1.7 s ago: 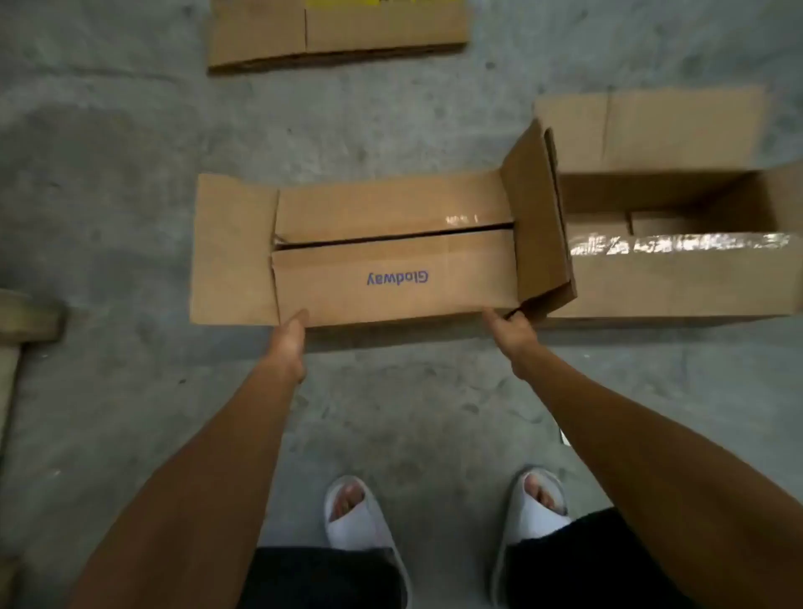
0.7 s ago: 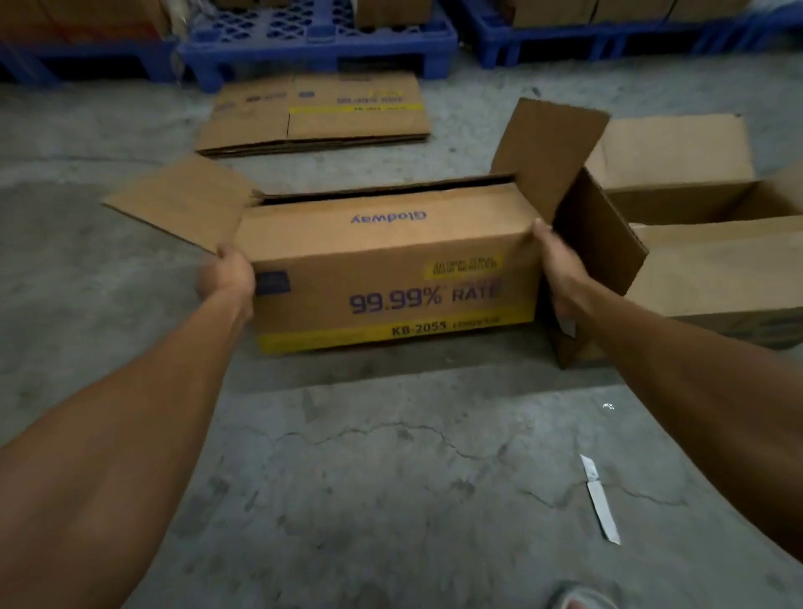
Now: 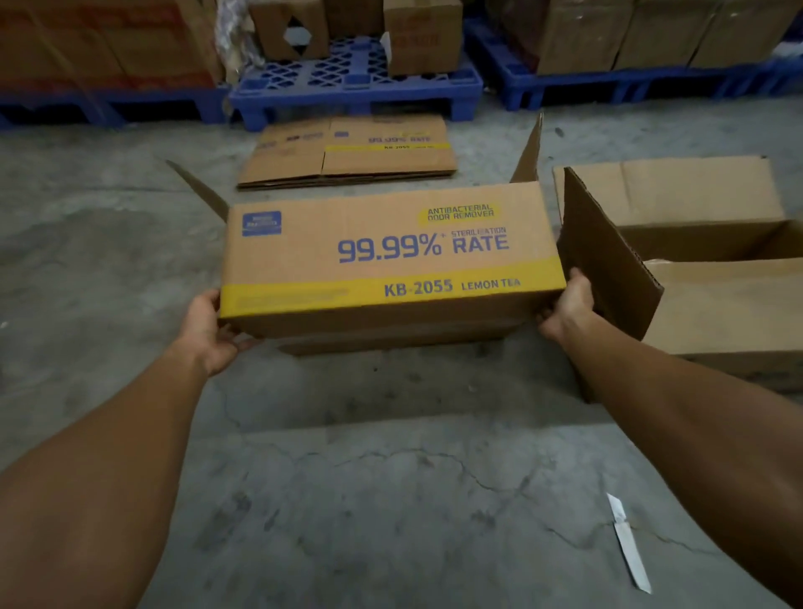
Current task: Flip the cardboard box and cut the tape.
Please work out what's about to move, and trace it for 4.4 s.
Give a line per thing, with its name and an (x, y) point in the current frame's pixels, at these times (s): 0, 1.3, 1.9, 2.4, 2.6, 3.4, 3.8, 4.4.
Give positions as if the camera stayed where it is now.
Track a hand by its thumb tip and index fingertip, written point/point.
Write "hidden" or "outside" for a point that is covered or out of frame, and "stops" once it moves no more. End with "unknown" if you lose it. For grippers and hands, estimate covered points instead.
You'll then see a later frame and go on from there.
Glodway cardboard box with yellow stripe: (391, 266) (398, 356) (339, 357) (365, 353) (360, 353) (357, 380) (361, 384) (364, 385)
white utility knife: (629, 544) (629, 544) (629, 544) (619, 511) (602, 426) (288, 308) (226, 340) (213, 342)
left hand: (227, 295)/(247, 296) (298, 296)/(282, 286) (526, 340)/(520, 330) (530, 333)/(525, 324) (509, 319)/(520, 298) (249, 348)/(237, 327) (217, 355)/(218, 339) (211, 353)/(222, 353)
right hand: (569, 266)/(537, 269) (500, 294)/(516, 300) (585, 432)/(585, 435) (609, 512)/(608, 499) (581, 416)/(584, 406) (303, 307)/(299, 306) (235, 334)/(235, 328) (228, 331)/(226, 331)

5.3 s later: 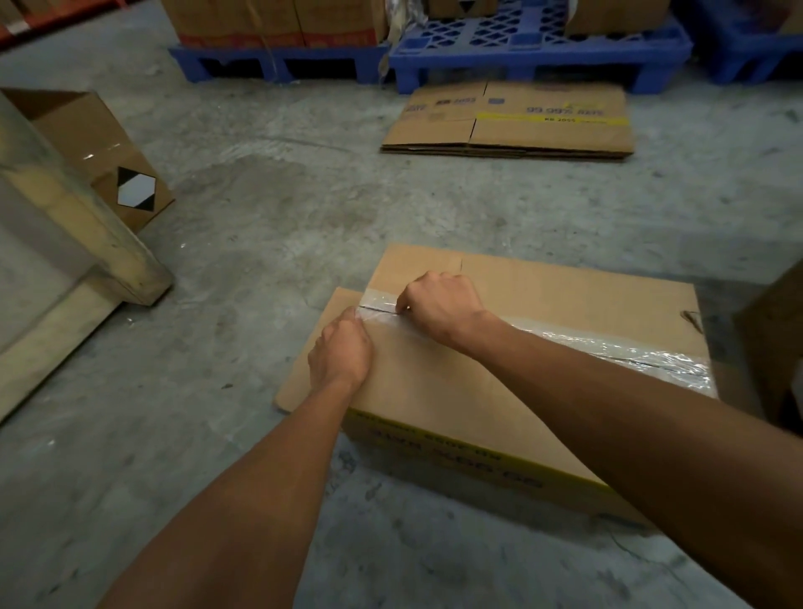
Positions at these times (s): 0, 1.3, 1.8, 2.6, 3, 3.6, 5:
Glodway cardboard box with yellow stripe: (502, 383) (507, 375) (504, 374) (500, 367) (503, 364) (468, 356) (469, 347)
white utility knife: (404, 308) (614, 355) hidden hidden outside (705, 350) (688, 347)
left hand: (351, 316)/(355, 309) (564, 297)/(582, 273) (575, 300)/(576, 275) (665, 347)/(675, 318) (665, 340)/(673, 315) (615, 339)/(618, 307) (606, 324)/(605, 298)
right hand: (409, 303)/(402, 300) (610, 348)/(591, 345) (700, 374)/(677, 361) (773, 395)/(742, 385) (756, 407)/(756, 406) (672, 346)/(675, 342) (654, 345)/(654, 341)

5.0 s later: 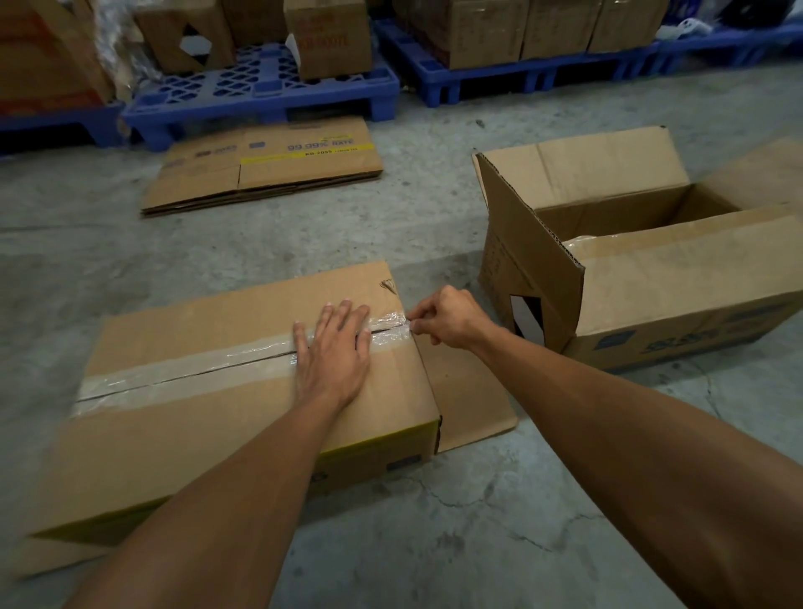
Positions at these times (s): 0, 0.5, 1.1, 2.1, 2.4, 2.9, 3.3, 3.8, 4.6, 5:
white utility knife: (415, 323) (416, 324) (417, 323) hidden hidden (428, 304) (394, 283) (411, 293) (429, 306) (435, 358)
left hand: (364, 325)/(362, 302) (366, 327)/(358, 305) (364, 329)/(363, 325) (349, 330)/(345, 324) (350, 333)/(345, 325) (350, 347)/(356, 342) (354, 359)/(357, 340) (352, 353)/(355, 327) (384, 336)/(347, 341) (302, 257)/(292, 245)
right hand: (409, 326)/(410, 323) (414, 328)/(414, 325) (413, 320)/(411, 318) (392, 311)/(381, 311) (410, 314)/(396, 314) (431, 307)/(427, 304) (389, 289)/(394, 296) (390, 306)/(399, 308) (405, 307)/(427, 316) (398, 322)/(408, 325)

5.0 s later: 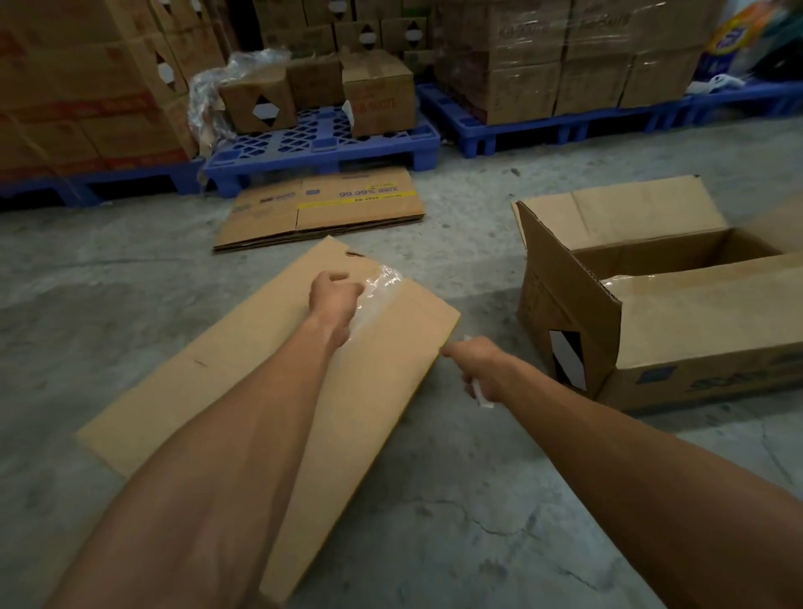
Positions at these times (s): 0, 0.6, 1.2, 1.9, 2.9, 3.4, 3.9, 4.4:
Glodway cardboard box with yellow stripe: (307, 396) (296, 415) (382, 381) (416, 362) (420, 357) (417, 338) (421, 327) (419, 326)
white utility knife: (478, 384) (390, 401) (477, 316) (432, 306) (439, 336) (459, 338) (481, 354) (527, 360)
left hand: (362, 289)/(353, 278) (235, 379)/(203, 365) (338, 366)/(307, 334) (413, 377)/(383, 343) (462, 437)/(429, 342) (461, 405)/(427, 336) (451, 392)/(424, 327) (457, 380)/(424, 328)
right hand: (444, 349)/(452, 353) (354, 388)/(379, 385) (470, 328)/(481, 332) (441, 310)/(427, 302) (440, 336)/(433, 335) (466, 337)/(453, 342) (488, 350)/(476, 347) (534, 362)/(530, 360)

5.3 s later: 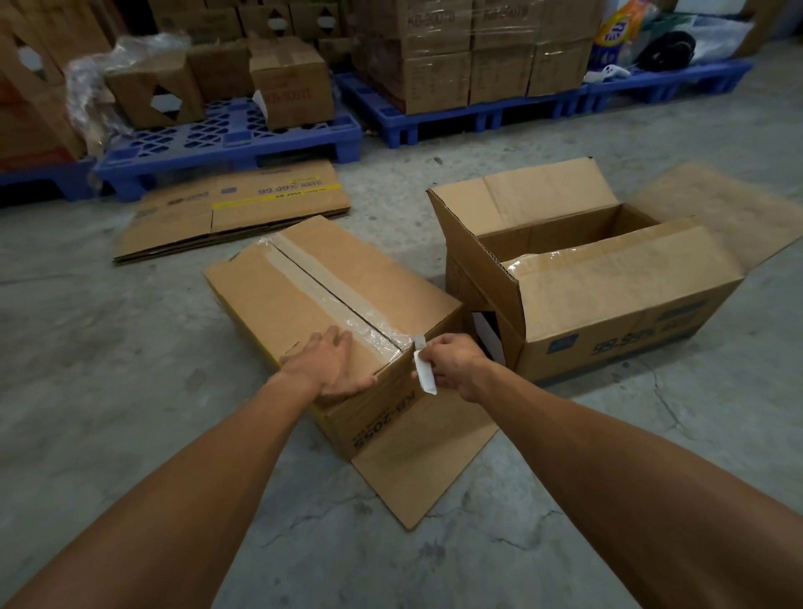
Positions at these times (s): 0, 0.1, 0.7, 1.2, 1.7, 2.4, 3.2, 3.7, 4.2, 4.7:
Glodway cardboard box with yellow stripe: (336, 320) (336, 320) (337, 321) (336, 319) (334, 318) (331, 324) (313, 328) (203, 393) (194, 376) (197, 383)
white utility knife: (424, 367) (426, 363) (426, 363) (413, 340) (419, 345) (394, 355) (384, 345) (336, 327) (342, 354) (480, 480)
left hand: (377, 378)/(346, 329) (375, 376)/(346, 329) (374, 373)/(348, 329) (376, 370)/(360, 328) (377, 365)/(390, 328) (353, 344)/(348, 306) (329, 365)/(295, 339) (277, 405)/(262, 401) (269, 362)/(273, 356) (381, 355)/(355, 348)
right hand: (421, 355)/(420, 352) (424, 349)/(422, 349) (422, 350)/(415, 354) (421, 335)/(413, 341) (422, 344)/(422, 339) (406, 349)/(399, 351) (398, 345)/(399, 343) (348, 324)/(348, 327) (349, 347)/(351, 346) (492, 486)/(493, 482)

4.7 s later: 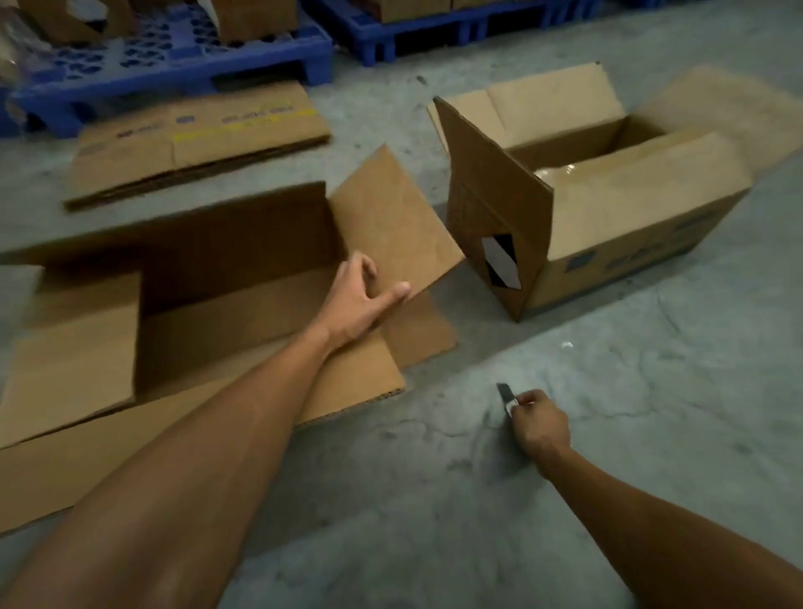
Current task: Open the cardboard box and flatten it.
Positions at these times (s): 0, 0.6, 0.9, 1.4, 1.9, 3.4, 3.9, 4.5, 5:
Glodway cardboard box with yellow stripe: (213, 326) (218, 338) (218, 355) (254, 363) (243, 319) (178, 294) (194, 328) (196, 300) (206, 299)
left hand: (409, 286)/(377, 281) (379, 329)/(365, 330) (307, 416)/(309, 384) (336, 336)/(325, 353) (65, 357)/(81, 331) (1, 375)/outside (7, 458)/outside outside outside
right hand: (516, 409)/(515, 406) (393, 244)/(386, 255) (361, 291)/(371, 279) (392, 272)/(387, 248) (355, 280)/(341, 267) (332, 150)/(354, 69) (315, 190)/(295, 163) (353, 188)/(340, 172) (327, 192)/(329, 188)

